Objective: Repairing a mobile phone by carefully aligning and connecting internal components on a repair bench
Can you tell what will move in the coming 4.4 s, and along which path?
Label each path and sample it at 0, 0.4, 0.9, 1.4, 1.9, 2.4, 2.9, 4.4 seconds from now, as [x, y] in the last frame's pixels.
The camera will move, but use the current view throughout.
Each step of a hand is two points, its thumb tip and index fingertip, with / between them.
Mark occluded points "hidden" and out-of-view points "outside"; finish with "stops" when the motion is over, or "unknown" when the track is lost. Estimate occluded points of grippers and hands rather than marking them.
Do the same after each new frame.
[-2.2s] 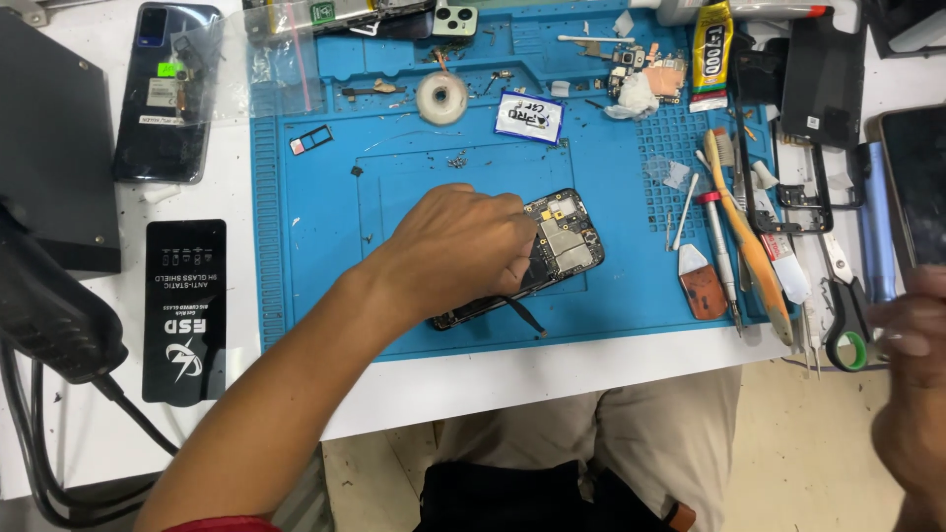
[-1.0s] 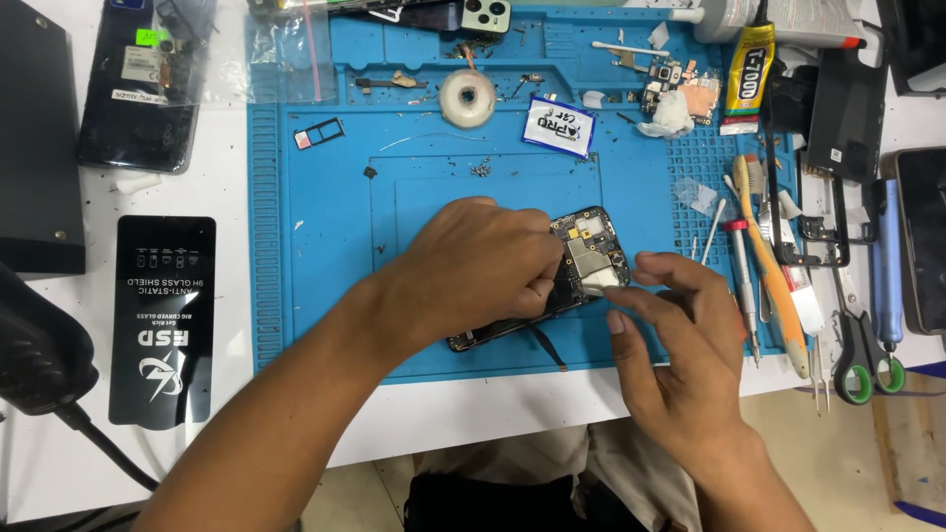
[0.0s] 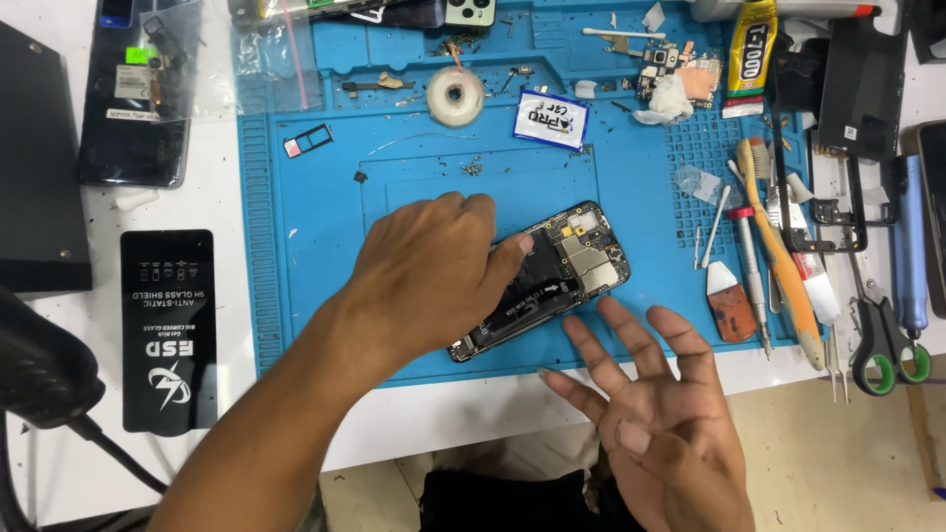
opened smartphone with exposed battery and circuit board: [535, 282] [534, 288] [537, 284] [531, 286] [571, 253] [593, 254] [568, 296] [559, 309]
left hand: [522, 237]/[473, 253] [514, 250]/[467, 268] [530, 248]/[471, 271] [534, 272]/[491, 279] [579, 271]/[588, 249] [597, 285]/[605, 231] [521, 216]/[506, 187] [527, 279]/[532, 289]
right hand: [624, 429]/[656, 313] [645, 422]/[676, 312] [672, 405]/[673, 305] [655, 409]/[670, 310] [586, 387]/[775, 300] [592, 329]/[729, 240] [580, 355]/[689, 259] [596, 376]/[599, 263]

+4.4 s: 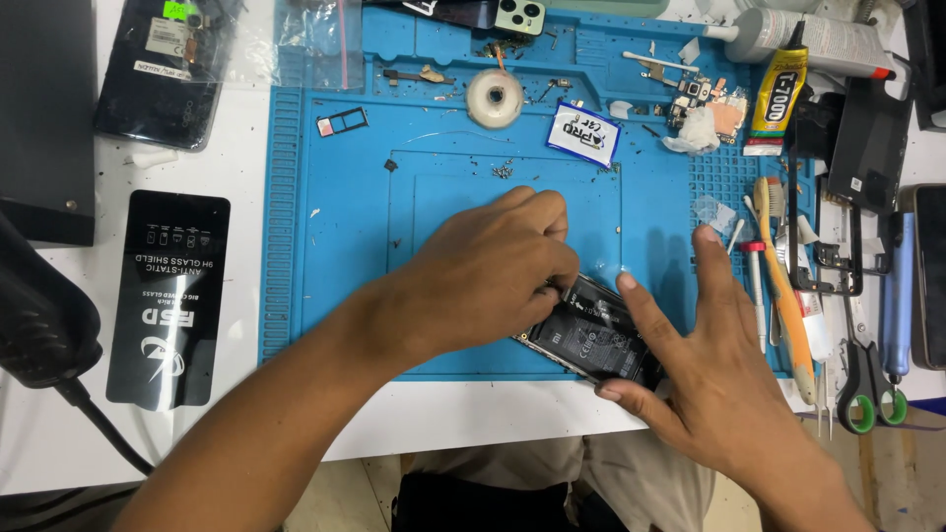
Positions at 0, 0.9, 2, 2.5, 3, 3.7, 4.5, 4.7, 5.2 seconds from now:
left hand: [547, 287]/[551, 298] [546, 289]/[548, 311] [562, 268]/[551, 290] [574, 273]/[559, 290] [574, 271]/[557, 295] [566, 291]/[553, 302] [548, 302]/[537, 314] [550, 307]/[540, 319] [555, 306]/[544, 316]
right hand: [606, 391]/[623, 279] [610, 353]/[701, 239] [625, 323]/[669, 231] [625, 319]/[665, 230] [622, 319]/[660, 232] [624, 318]/[660, 230] [631, 324]/[646, 226] [630, 326]/[643, 232] [622, 327]/[644, 242]

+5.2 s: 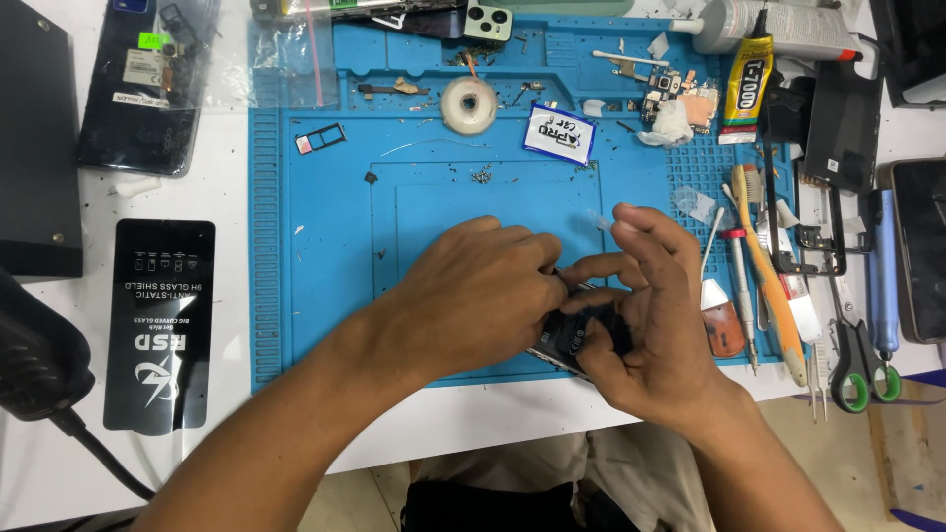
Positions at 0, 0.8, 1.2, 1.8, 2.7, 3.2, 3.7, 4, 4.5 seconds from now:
left hand: [539, 305]/[529, 316] [541, 290]/[530, 310] [540, 279]/[531, 302] [522, 279]/[522, 296] [534, 303]/[534, 279] [544, 297]/[532, 284] [545, 304]/[543, 292] [554, 296]/[545, 313] [549, 288]/[534, 313]
right hand: [603, 322]/[614, 237] [602, 307]/[648, 234] [610, 318]/[646, 230] [619, 333]/[622, 193] [655, 332]/[599, 178] [655, 309]/[604, 183] [647, 288]/[605, 181] [643, 282]/[603, 181] [648, 287]/[610, 179]

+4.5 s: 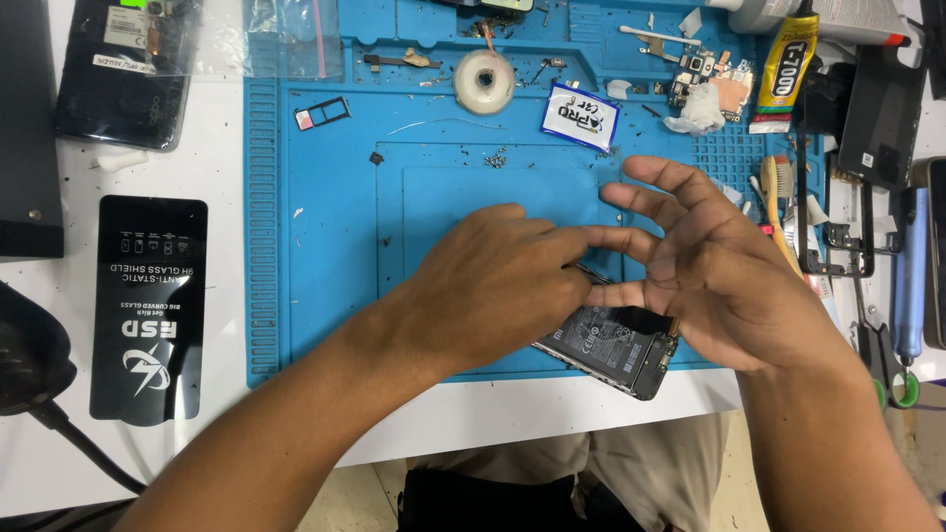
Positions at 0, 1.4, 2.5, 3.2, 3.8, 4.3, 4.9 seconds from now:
left hand: [561, 281]/[544, 307] [523, 259]/[511, 277] [520, 261]/[526, 270] [521, 249]/[516, 260] [540, 258]/[529, 266] [545, 260]/[526, 267] [546, 257]/[523, 259]
right hand: [669, 285]/[634, 167] [623, 279]/[602, 223] [597, 367]/[635, 233] [615, 325]/[601, 296] [591, 284]/[585, 289] [621, 300]/[587, 294] [638, 316]/[588, 296]

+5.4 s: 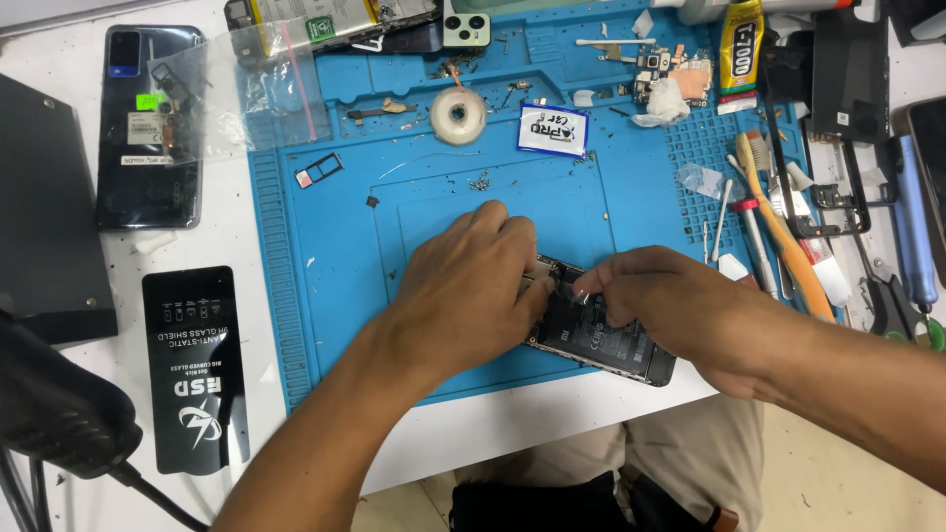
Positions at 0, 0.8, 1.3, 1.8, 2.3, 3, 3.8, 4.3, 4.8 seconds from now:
left hand: [541, 278]/[516, 278] [543, 273]/[518, 275] [554, 278]/[520, 274] [552, 279]/[521, 272] [549, 278]/[521, 266] [543, 265]/[519, 263] [555, 282]/[524, 259] [553, 285]/[524, 259] [564, 285]/[526, 258]
right hand: [619, 307]/[585, 291] [619, 309]/[581, 296] [616, 308]/[587, 290] [616, 311]/[590, 297] [613, 318]/[580, 311] [613, 316]/[580, 306] [610, 319]/[568, 317] [620, 333]/[581, 280] [591, 322]/[577, 286]

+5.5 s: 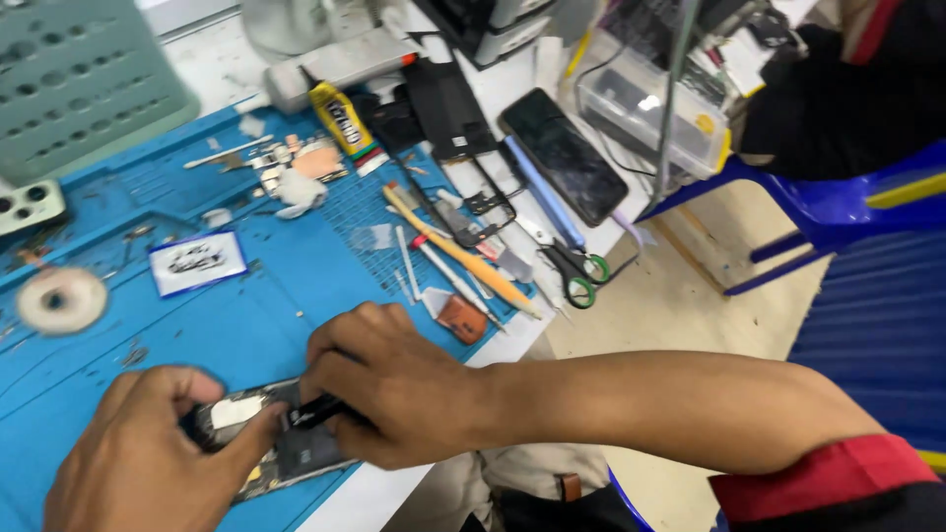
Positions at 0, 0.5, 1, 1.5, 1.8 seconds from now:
opened smartphone with exposed battery and circuit board: [296, 433] [319, 414] [315, 418] [321, 417] [323, 417]
left hand: [273, 413]/[218, 405] [247, 379]/[215, 389] [279, 393]/[223, 393] [300, 392]/[228, 381] [320, 395]/[226, 381]
right hand: [343, 415]/[308, 395] [353, 393]/[339, 368] stops

